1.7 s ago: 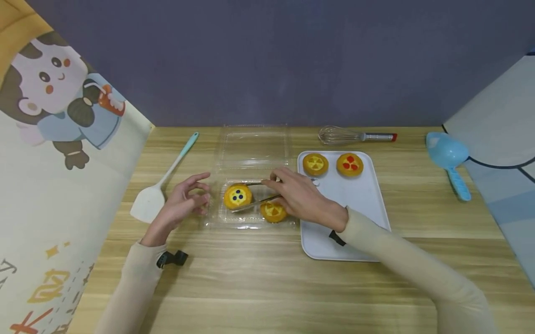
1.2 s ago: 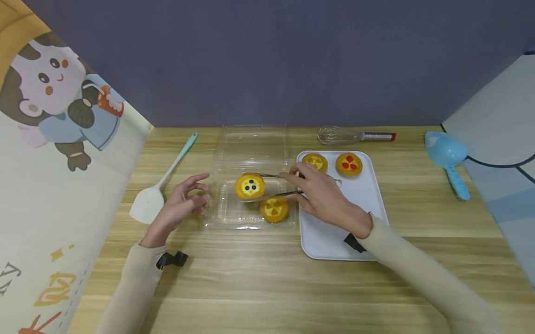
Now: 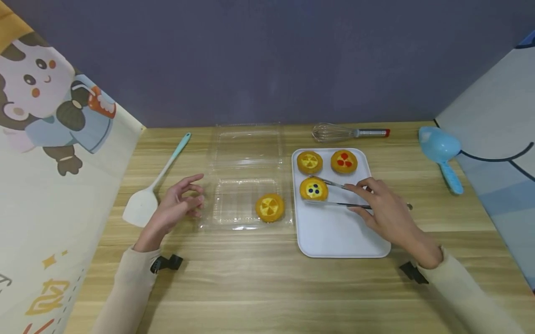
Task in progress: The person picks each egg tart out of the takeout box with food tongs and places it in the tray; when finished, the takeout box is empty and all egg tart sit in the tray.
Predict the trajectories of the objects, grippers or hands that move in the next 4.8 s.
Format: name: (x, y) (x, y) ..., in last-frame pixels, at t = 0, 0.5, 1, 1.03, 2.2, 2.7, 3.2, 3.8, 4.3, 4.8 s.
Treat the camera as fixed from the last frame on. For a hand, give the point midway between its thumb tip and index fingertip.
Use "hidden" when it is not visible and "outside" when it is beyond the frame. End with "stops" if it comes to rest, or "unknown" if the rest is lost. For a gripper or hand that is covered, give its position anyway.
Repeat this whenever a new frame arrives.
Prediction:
metal food tongs: (351, 196) (348, 198) (347, 197) (347, 197) (347, 193) (319, 188) (299, 191) (291, 191) (287, 186) (285, 188)
egg tart with orange fruit wedges: (270, 208) (270, 208) (270, 208) (270, 208) (270, 208) (270, 208) (270, 208) (265, 204) (257, 196) (256, 196)
right hand: (351, 200) (348, 201) (348, 201) (348, 201) (347, 196) (317, 192) (302, 196) (295, 196) (289, 190) (286, 191)

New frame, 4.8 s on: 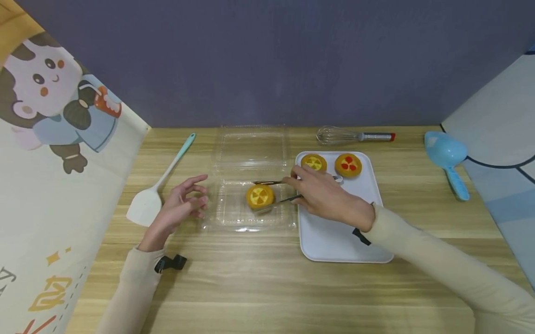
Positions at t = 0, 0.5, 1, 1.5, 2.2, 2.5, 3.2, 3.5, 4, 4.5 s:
metal food tongs: (288, 190) (287, 191) (287, 191) (287, 192) (310, 189) (340, 187) (394, 202) (394, 207) stops
egg tart with orange fruit wedges: (260, 198) (260, 198) (259, 198) (259, 197) (272, 188) (297, 178) (352, 189) (353, 194) stops
right hand: (290, 194) (288, 193) (288, 193) (289, 194) (309, 192) (337, 188) (395, 204) (395, 211) stops

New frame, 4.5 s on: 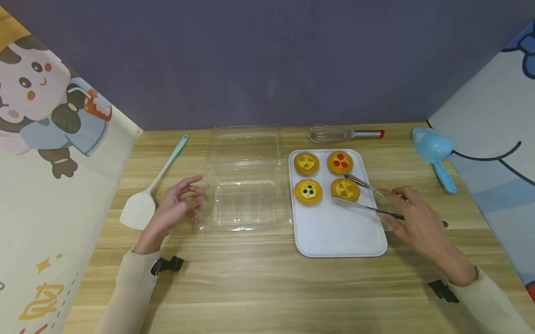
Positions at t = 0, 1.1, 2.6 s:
metal food tongs: (385, 201) (403, 177) (405, 180)
right hand: (386, 205) (412, 183) (418, 183)

